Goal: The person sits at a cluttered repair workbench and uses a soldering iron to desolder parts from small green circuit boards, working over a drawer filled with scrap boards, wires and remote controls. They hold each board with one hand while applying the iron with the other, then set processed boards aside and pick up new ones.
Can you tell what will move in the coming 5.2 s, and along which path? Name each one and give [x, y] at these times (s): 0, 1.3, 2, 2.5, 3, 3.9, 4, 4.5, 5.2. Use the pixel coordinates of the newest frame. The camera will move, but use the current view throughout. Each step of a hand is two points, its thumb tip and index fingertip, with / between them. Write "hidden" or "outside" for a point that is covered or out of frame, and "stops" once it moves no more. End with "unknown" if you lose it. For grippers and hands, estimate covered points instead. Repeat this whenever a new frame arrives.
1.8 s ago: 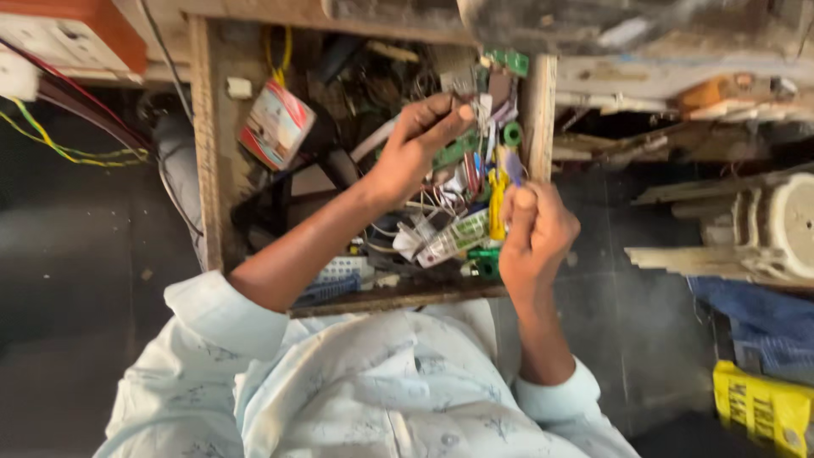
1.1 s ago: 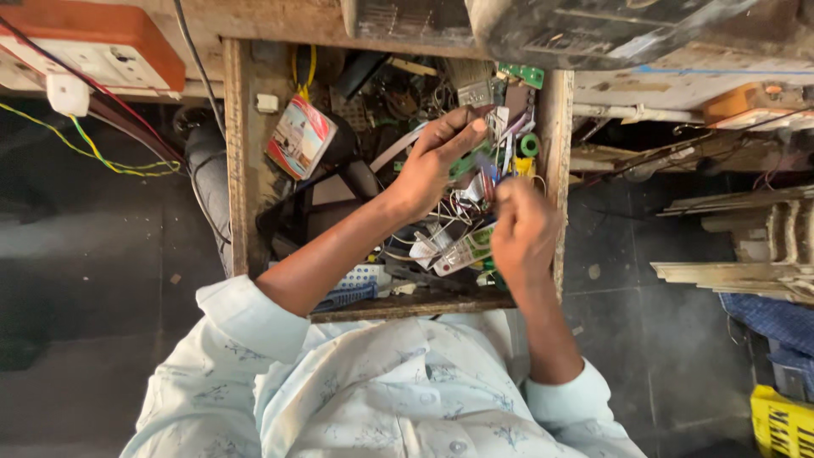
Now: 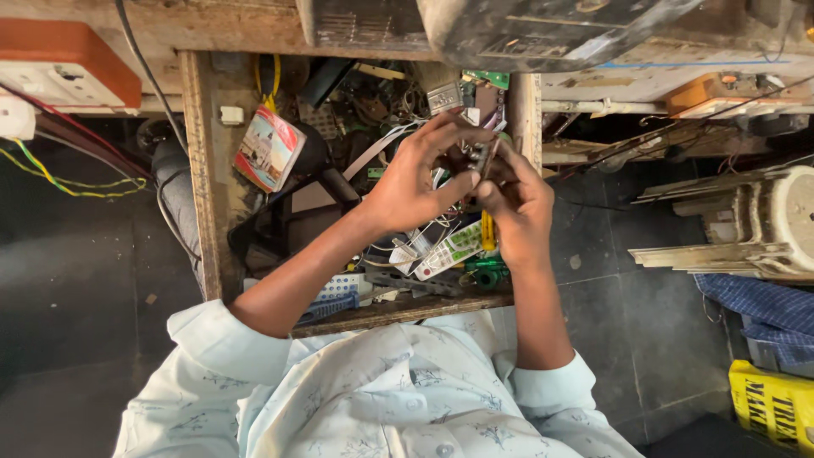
narrow green circuit board: [485, 159] [501, 132] [541, 98] [528, 103] [524, 114] [469, 150] [465, 147] [467, 145] hidden
wide green circuit board: [491, 79] [491, 79] [491, 79] [491, 79] [491, 79] [529, 81] [534, 81] [518, 73] hidden
left hand: [473, 178]/[489, 135] [435, 94]/[436, 86] [461, 79]/[466, 83] [467, 88]/[461, 66] [467, 87]/[466, 69] [488, 81]/[491, 68] [493, 80]/[492, 65] [483, 83]/[470, 51] [491, 87]/[489, 65]
right hand: [480, 184]/[492, 139] [480, 160]/[517, 109] [550, 116]/[549, 75] [512, 127]/[546, 81] [502, 143]/[538, 89] [485, 155]/[476, 131] [481, 154]/[475, 131] [593, 108]/[604, 80] outside

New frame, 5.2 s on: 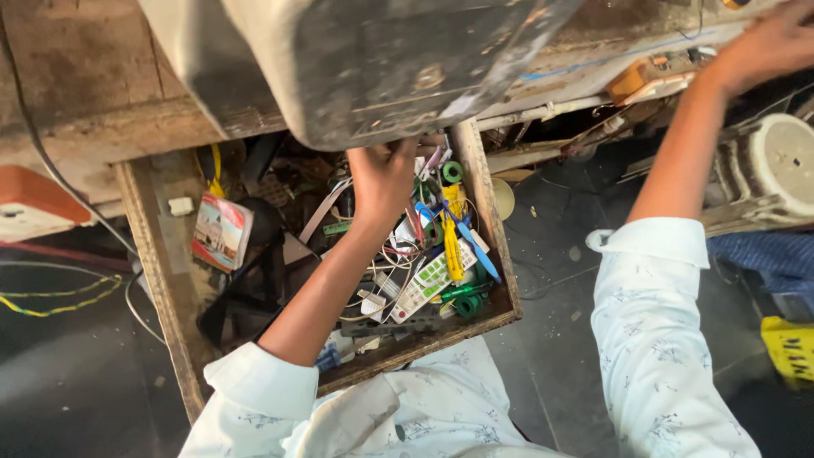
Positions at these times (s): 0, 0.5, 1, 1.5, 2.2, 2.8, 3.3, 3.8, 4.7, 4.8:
soldering iron with black handle: hidden [599, 135] [538, 143] [534, 149] [532, 147] [530, 162] [497, 188] [486, 198] stops
left hand: [416, 130]/[409, 111] [418, 124]/[414, 103] [422, 125]/[426, 127] [420, 124]/[424, 115] [422, 118]/[422, 114] [422, 117]/[420, 115] [422, 122]/[423, 117] [418, 122]/[417, 112] [416, 121]/[410, 106] [415, 119]/[408, 105]
right hand: outside [646, 148]/[657, 142] [580, 151]/[578, 141] [568, 167]/[570, 152] [562, 166]/[563, 148] [558, 189]/[571, 165] [513, 222]/[529, 200] [497, 228]/[511, 212] [489, 230]/[501, 214] [490, 229]/[501, 213]

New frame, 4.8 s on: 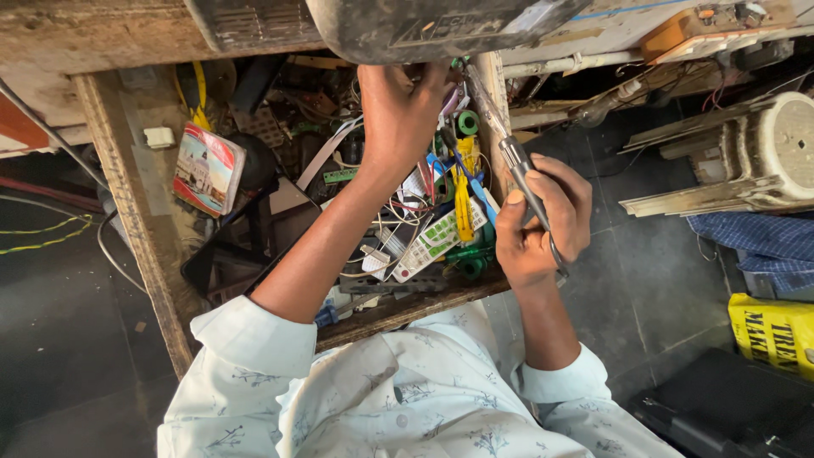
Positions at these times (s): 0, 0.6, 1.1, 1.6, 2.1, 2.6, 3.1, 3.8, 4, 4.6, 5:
left hand: [442, 51]/[436, 32] [444, 53]/[438, 30] [444, 55]/[432, 35] [445, 55]/[438, 40] [446, 51]/[436, 31] [453, 48]/[447, 31] [453, 46]/[452, 47] [450, 48]/[448, 52] [449, 49]/[447, 50] [450, 50]/[446, 30] [449, 50]/[446, 27]
right hand: [516, 187]/[534, 169] [521, 186]/[538, 167] [510, 197]/[510, 183] [509, 191]/[512, 173] [504, 194]/[518, 167] [511, 193]/[517, 168] [509, 194]/[499, 175] stops

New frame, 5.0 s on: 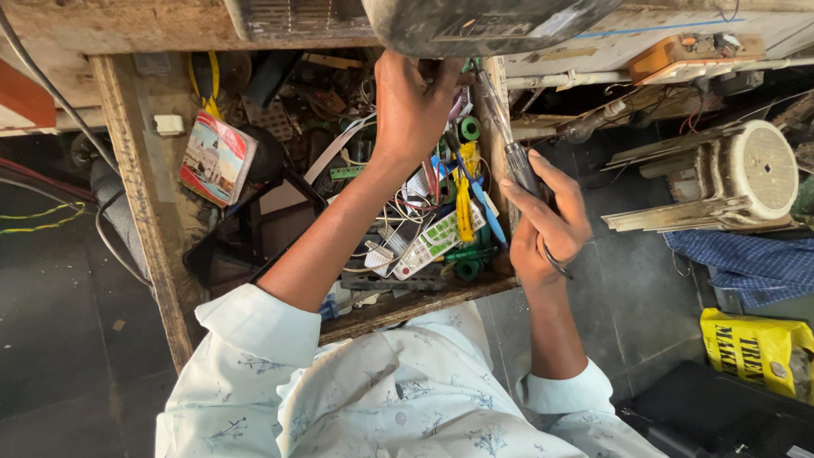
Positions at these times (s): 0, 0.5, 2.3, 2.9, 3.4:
wide green circuit board: [471, 65] [460, 71] [481, 51] [485, 49] hidden
left hand: [455, 56]/[454, 34] [446, 66]/[424, 19] [462, 52]/[446, 29] [467, 51]/[450, 26] [447, 72]/[446, 60]

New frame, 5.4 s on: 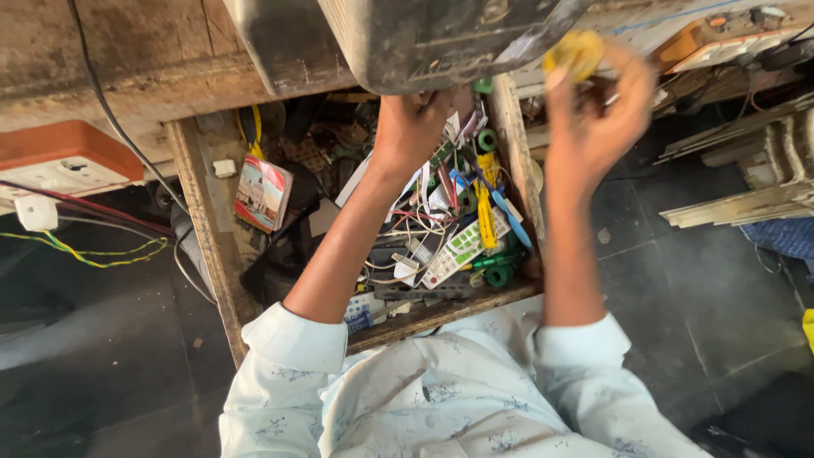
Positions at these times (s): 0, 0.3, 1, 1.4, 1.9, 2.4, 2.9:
narrow green circuit board: hidden hidden [453, 147] [476, 126] [504, 89] [478, 97] [477, 100]
right hand: [555, 75]/[600, 54] [571, 7]/outside [472, 148]/[468, 135] [498, 137]/[503, 127] [516, 96]/[519, 93] [488, 110]/[493, 109] [489, 115]/[494, 113]

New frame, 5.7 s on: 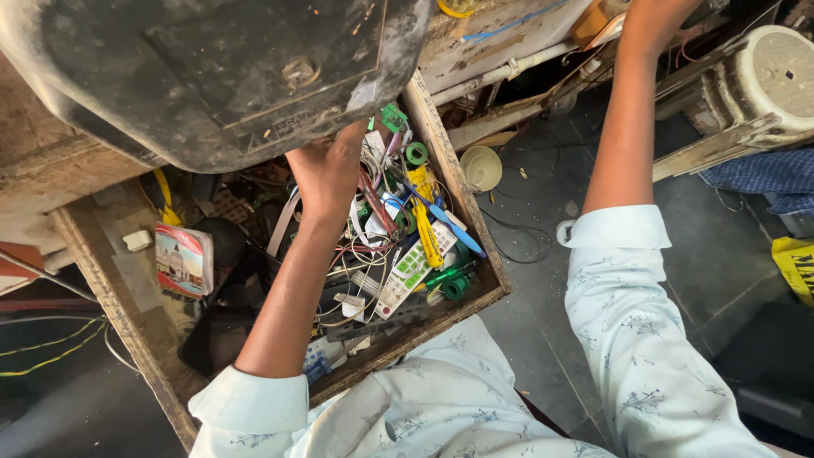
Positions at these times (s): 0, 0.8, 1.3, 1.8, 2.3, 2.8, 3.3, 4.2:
soldering iron with black handle: hidden hidden [590, 56] [485, 108] [476, 111] [479, 111] [478, 111] [576, 91]

